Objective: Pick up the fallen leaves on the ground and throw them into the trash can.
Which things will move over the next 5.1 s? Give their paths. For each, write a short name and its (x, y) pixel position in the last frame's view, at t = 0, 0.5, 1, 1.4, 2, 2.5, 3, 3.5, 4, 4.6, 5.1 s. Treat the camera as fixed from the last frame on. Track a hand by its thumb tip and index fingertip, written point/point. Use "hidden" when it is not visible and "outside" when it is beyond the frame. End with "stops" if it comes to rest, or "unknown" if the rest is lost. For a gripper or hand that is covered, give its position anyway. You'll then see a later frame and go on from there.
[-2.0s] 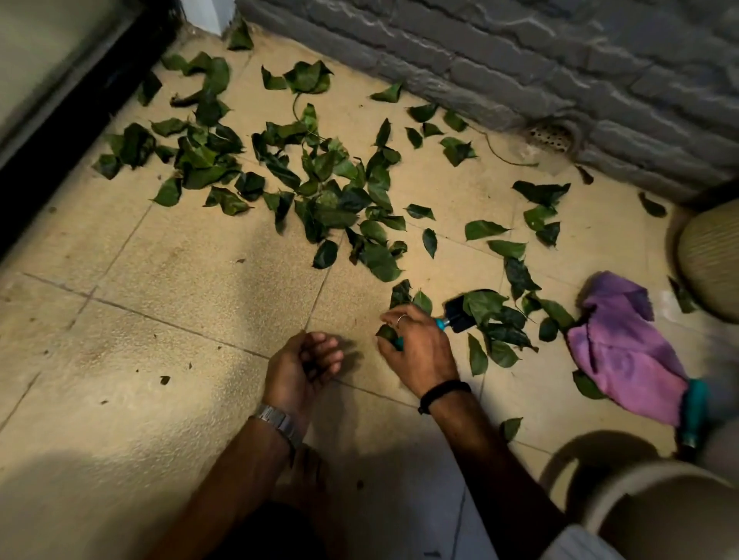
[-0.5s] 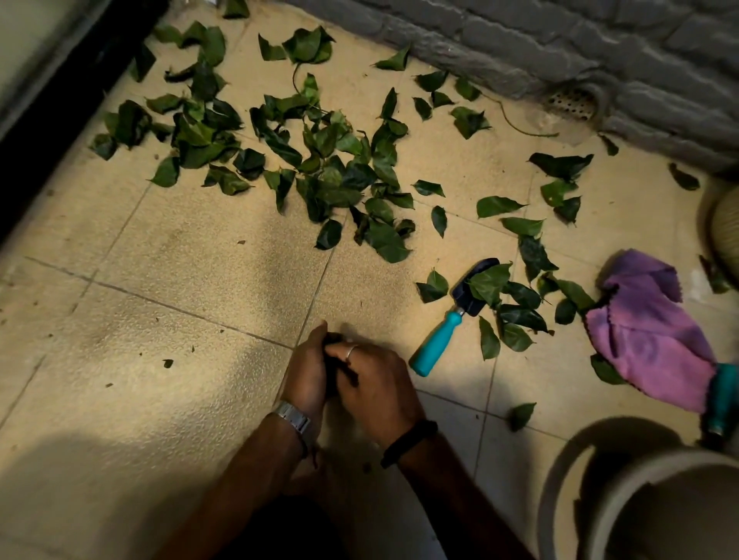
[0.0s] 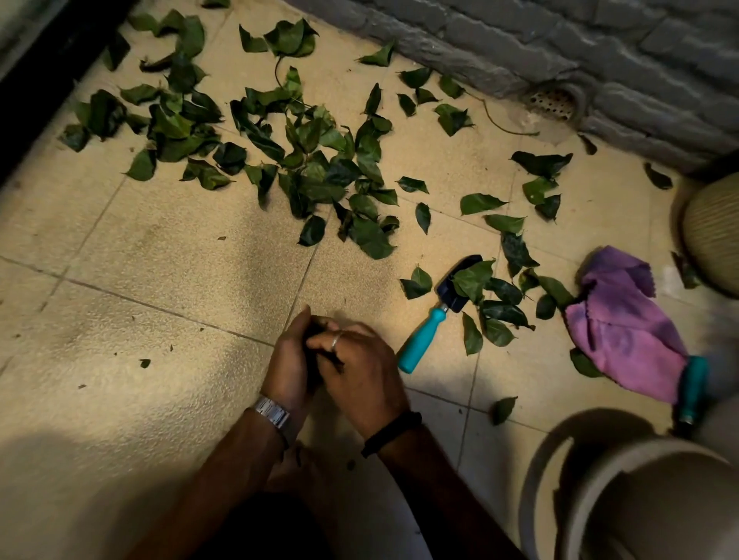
bunch of green leaves: (313, 356) (292, 354) (302, 355) (289, 351) (306, 349) (372, 352) (438, 385) (403, 371) (402, 359) (395, 362) (410, 363)
small dark leaf: (502, 410) (502, 410) (502, 410) (502, 410) (502, 410) (519, 418) hidden hidden hidden hidden hidden
left hand: (310, 310)/(334, 333) (279, 312)/(295, 341) (290, 309)/(316, 337) (280, 306)/(294, 337) (304, 301)/(322, 326) (371, 317)/(388, 326) (441, 339)/(457, 362) (410, 324)/(410, 359) (395, 316)/(407, 349) (397, 327)/(401, 358) (413, 320)/(425, 346)
right hand: (320, 350)/(305, 341) (416, 294)/(417, 274) (315, 359)/(299, 347) (376, 262)/(377, 234) (316, 355)/(299, 344) (505, 416)/(511, 391) (460, 367)/(452, 349) (476, 334)/(473, 321) (440, 338)/(432, 325) (496, 295)/(494, 285) (421, 366)/(412, 361)

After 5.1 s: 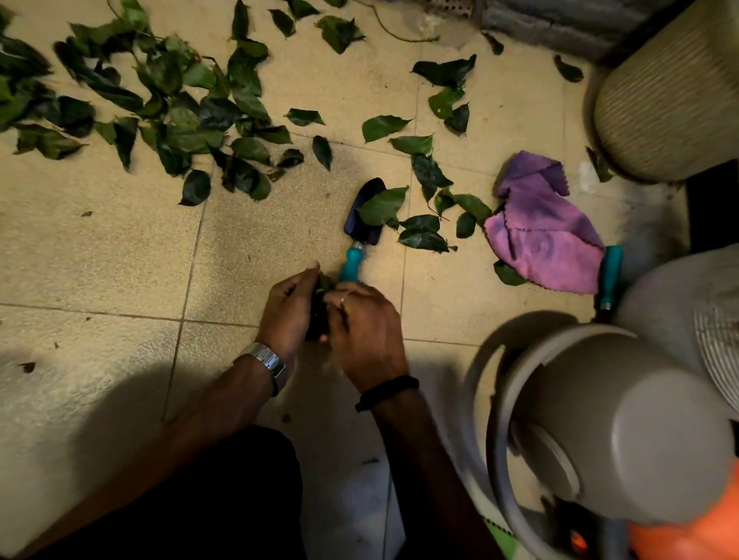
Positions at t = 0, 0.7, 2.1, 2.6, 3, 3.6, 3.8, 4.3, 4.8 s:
bunch of green leaves: (320, 307) (329, 284) (285, 313) (285, 314) (294, 316) (295, 334) (292, 326) (299, 332) (307, 334)
purple cloth: (542, 227) (542, 227) (542, 227) (542, 227) (542, 227) (542, 227) (542, 227) (556, 216) (552, 224)
long dark leaf: (423, 240) (406, 243) hidden hidden hidden hidden hidden hidden hidden
broad green leaf: (382, 206) (382, 206) (286, 296) hidden hidden hidden hidden hidden hidden
dark oval leaf: (420, 223) (420, 223) (420, 223) (412, 247) (409, 259) hidden hidden hidden hidden
left hand: (317, 263)/(332, 287) (324, 250)/(338, 266) (282, 263)/(287, 304) (278, 279)/(292, 296) (295, 282)/(307, 294) (291, 284)/(307, 308) (281, 284)/(290, 306) (293, 289)/(307, 314) (310, 284)/(323, 299)
right hand: (331, 308)/(321, 305) (415, 254)/(413, 249) (308, 309)/(290, 298) (412, 261)/(411, 253) (410, 264)/(414, 248) (312, 342)/(296, 333) (431, 263)/(423, 251) (506, 259)/(519, 259) (303, 312)/(303, 299)

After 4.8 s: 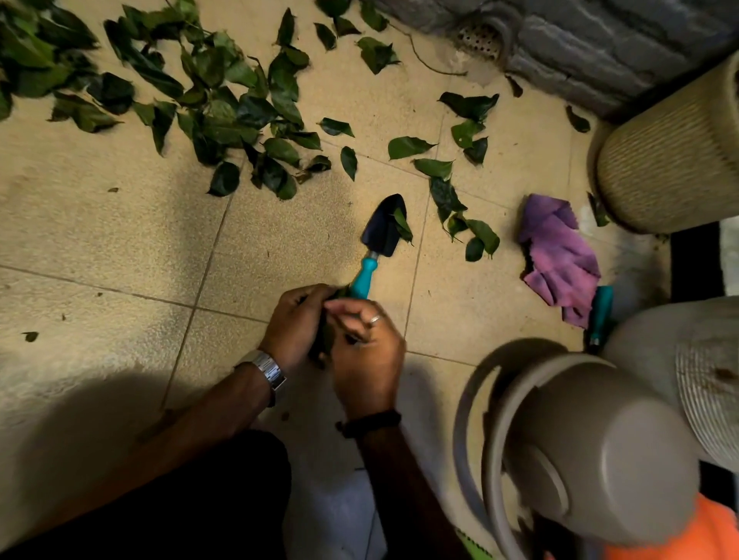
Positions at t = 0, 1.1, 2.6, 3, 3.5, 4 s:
bunch of green leaves: (323, 335) (323, 316) (347, 334) (306, 322) (311, 333) (325, 347)
small dark leaf: hidden hidden (381, 290) (374, 296) (362, 310) hidden
left hand: (329, 287)/(342, 302) (329, 271)/(346, 294) (347, 283)/(345, 317) (303, 271)/(310, 293) (313, 279)/(323, 301) (333, 287)/(338, 321)
right hand: (324, 313)/(326, 301) (416, 224)/(414, 207) (373, 318)/(378, 306) (436, 297)/(443, 274) (369, 310)/(367, 299) (350, 341)/(324, 326)

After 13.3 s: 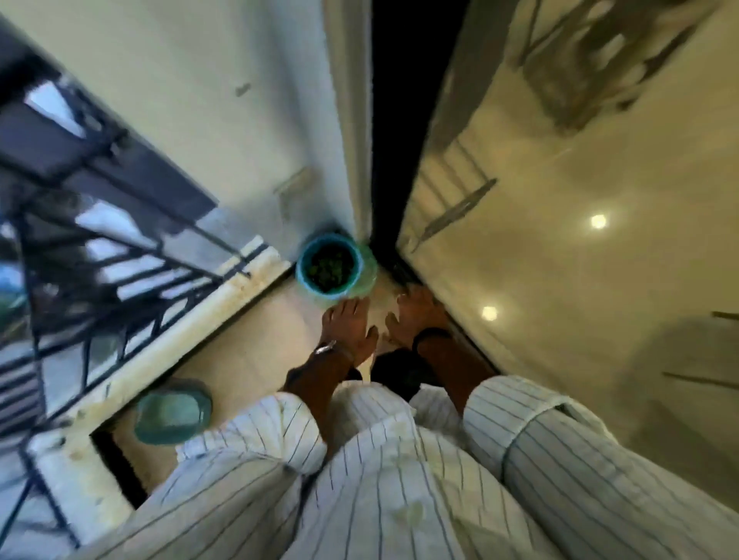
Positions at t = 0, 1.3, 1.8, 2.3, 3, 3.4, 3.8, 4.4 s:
left hand: (378, 329)/(367, 306) outside outside outside outside outside outside outside
right hand: (399, 314)/(409, 292) outside outside outside outside outside outside outside

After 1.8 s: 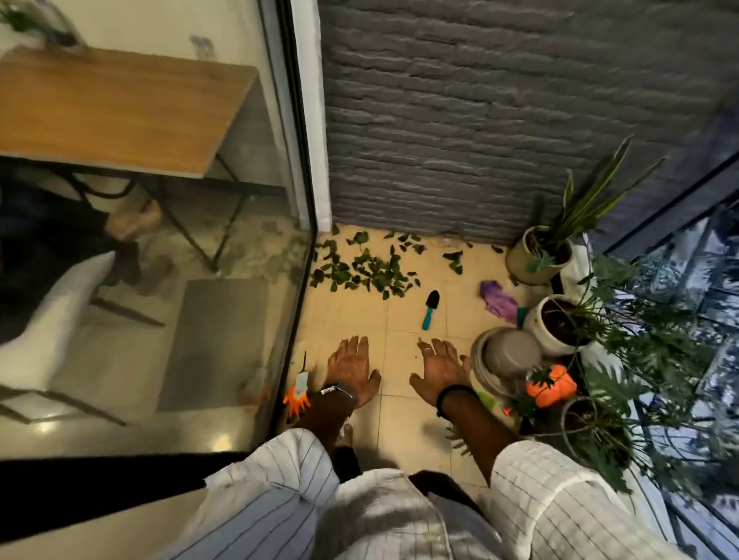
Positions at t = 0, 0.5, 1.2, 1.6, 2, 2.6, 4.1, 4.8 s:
left hand: (376, 366)/(361, 333) (366, 328)/(354, 303) (373, 255)/(352, 249) (366, 260)/(347, 254) (363, 272)/(351, 272) (357, 295)/(344, 296) (359, 279)/(363, 279) (352, 284)/(361, 288)
right hand: (410, 370)/(420, 339) (405, 318)/(411, 302) (406, 251)/(408, 244) (405, 254)/(404, 249) (380, 265)/(379, 261) (387, 298)/(385, 295) (381, 278)/(378, 274) (379, 303)/(375, 299)

